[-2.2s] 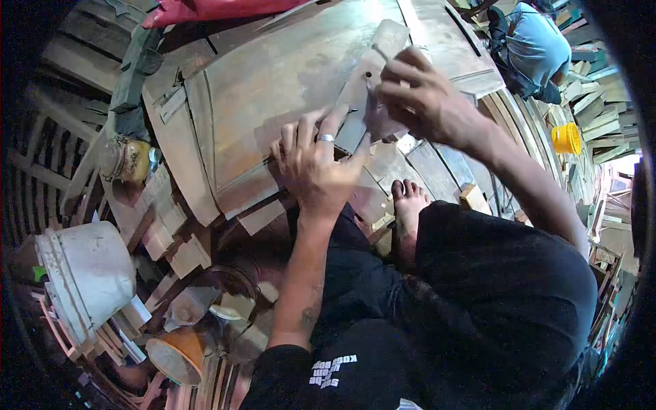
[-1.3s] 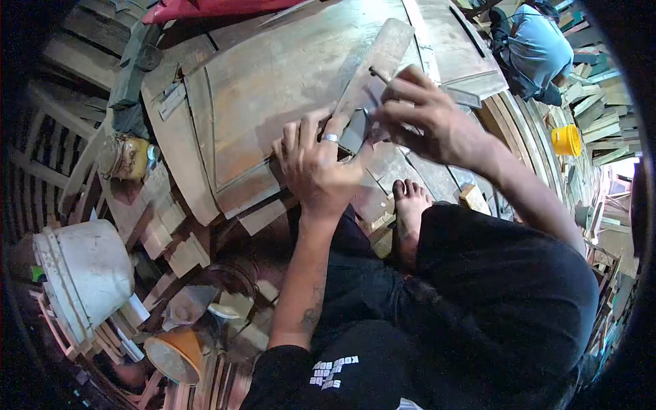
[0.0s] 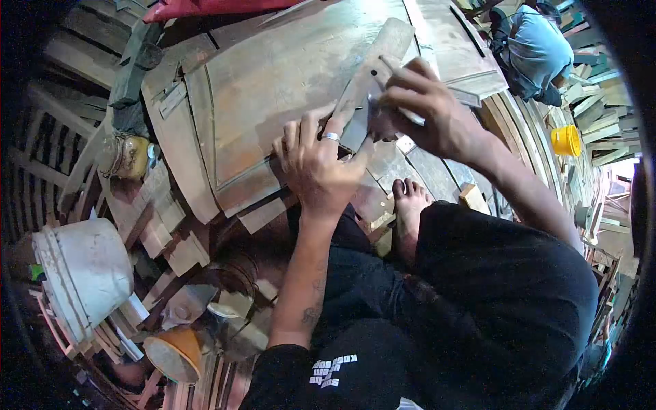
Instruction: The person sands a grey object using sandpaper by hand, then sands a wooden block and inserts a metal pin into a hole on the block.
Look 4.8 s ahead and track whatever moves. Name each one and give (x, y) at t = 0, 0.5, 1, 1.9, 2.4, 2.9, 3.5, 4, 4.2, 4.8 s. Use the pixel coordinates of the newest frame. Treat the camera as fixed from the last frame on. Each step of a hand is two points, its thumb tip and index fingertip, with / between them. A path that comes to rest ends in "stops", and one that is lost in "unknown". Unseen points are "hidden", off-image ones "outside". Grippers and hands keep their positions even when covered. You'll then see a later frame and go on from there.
curved grey ring-shaped piece: (370, 106) (369, 98) (380, 83) (380, 81) (398, 71) (391, 84) (391, 86) (386, 87) stops
long metal nail: (386, 64) (385, 58) (398, 48) (396, 44) (385, 46) hidden hidden hidden hidden hidden
right hand: (390, 118)/(384, 103) (388, 113)/(380, 96) (396, 94)/(391, 82) (402, 99)/(393, 81) (405, 83)/(398, 68) (412, 76)/(405, 56) (400, 91)/(393, 80) (393, 82)/(399, 85) (391, 82)/(399, 83) (387, 79)/(395, 79)

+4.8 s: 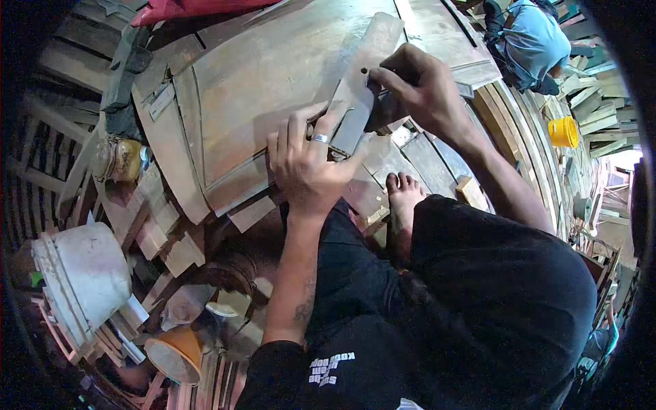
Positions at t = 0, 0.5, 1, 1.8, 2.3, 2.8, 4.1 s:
left hand: (356, 140)/(341, 107) (355, 139)/(339, 109) (363, 138)/(344, 108) (360, 137)/(341, 108) (356, 136)/(327, 92) stops
right hand: (374, 71)/(383, 71) (371, 71)/(380, 73) (374, 70)/(383, 69) (373, 66)/(385, 70) (367, 77)/(377, 78) (372, 66)/(384, 69) (400, 63)/(397, 73)

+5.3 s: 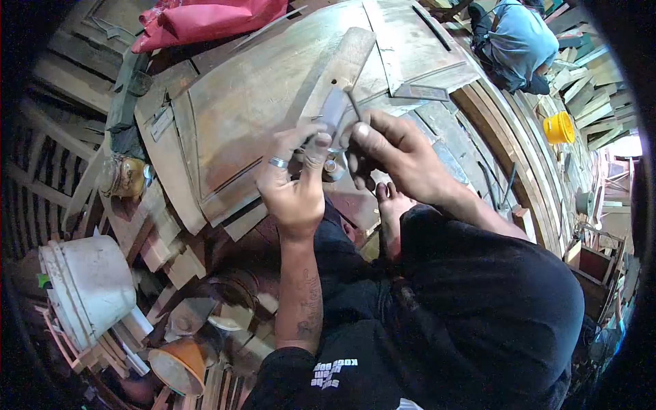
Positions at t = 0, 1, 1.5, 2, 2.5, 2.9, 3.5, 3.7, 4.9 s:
curved grey ring-shaped piece: (334, 150) (330, 143) (338, 137) (343, 152) (341, 153) (340, 149) (334, 134) (335, 140) (329, 109)
long metal nail: (355, 107) (358, 105) (367, 130) (380, 140) (383, 143) (378, 154) hidden hidden hidden
left hand: (324, 136)/(317, 128) (342, 154)/(321, 125) (328, 146)/(319, 133) (357, 163)/(339, 146) (356, 167)/(339, 149) (344, 163)/(332, 145) (335, 160)/(316, 130) (339, 162)/(325, 135) (327, 153)/(298, 117)
right hand: (355, 128)/(347, 151) (361, 127)/(352, 152) (360, 136)/(349, 143) (359, 136)/(348, 137) (362, 136)/(347, 134) (369, 139)/(348, 135) (360, 134)/(346, 127) (356, 137)/(344, 133) (334, 132)/(332, 97)

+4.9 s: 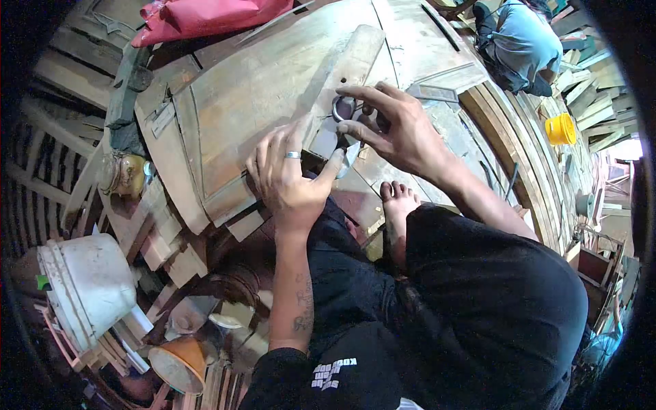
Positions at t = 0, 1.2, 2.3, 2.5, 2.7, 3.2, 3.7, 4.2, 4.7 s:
curved grey ring-shaped piece: (339, 108) (331, 135) (329, 150) (347, 108) (348, 107) (335, 131) (331, 144) stops
right hand: (344, 131)/(342, 95) (335, 154)/(346, 122) (341, 169)/(337, 136) (347, 137)/(351, 105) (353, 123)/(357, 93) (347, 148)/(341, 116) (345, 158)/(337, 127) (342, 160)/(333, 130) (342, 163)/(334, 132)

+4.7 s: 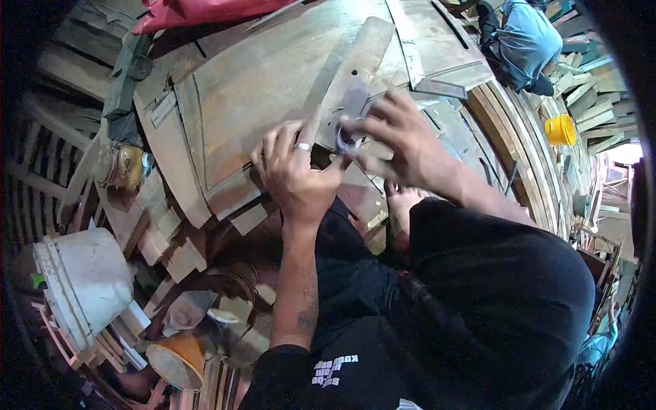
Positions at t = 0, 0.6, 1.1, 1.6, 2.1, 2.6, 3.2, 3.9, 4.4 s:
curved grey ring-shaped piece: (341, 139) (342, 141) (341, 137) (350, 116) (359, 99) (356, 103) (360, 99) (339, 137) (350, 117)
right hand: (353, 155)/(346, 123) (356, 151)/(347, 121) (351, 149)/(345, 120) (358, 124)/(356, 98) (365, 106)/(371, 84) (364, 116)/(368, 89) (366, 109)/(369, 82) (355, 152)/(343, 125) (363, 127)/(350, 100)

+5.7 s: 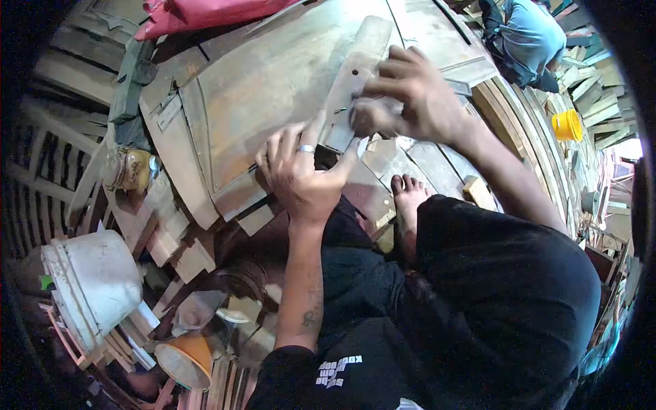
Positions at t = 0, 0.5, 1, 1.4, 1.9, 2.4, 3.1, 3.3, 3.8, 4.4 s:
curved grey ring-shaped piece: (354, 113) hidden hidden hidden hidden (358, 85) (361, 85) (363, 84) (364, 84) (380, 85)
right hand: (364, 110)/(364, 93) (351, 132)/(361, 106) (351, 108)/(360, 88) (345, 138)/(352, 107) (353, 114)/(361, 93) (360, 89)/(381, 85) (376, 104)/(369, 81) (379, 100)/(368, 70) (387, 102)/(369, 73) (406, 87)/(383, 78)

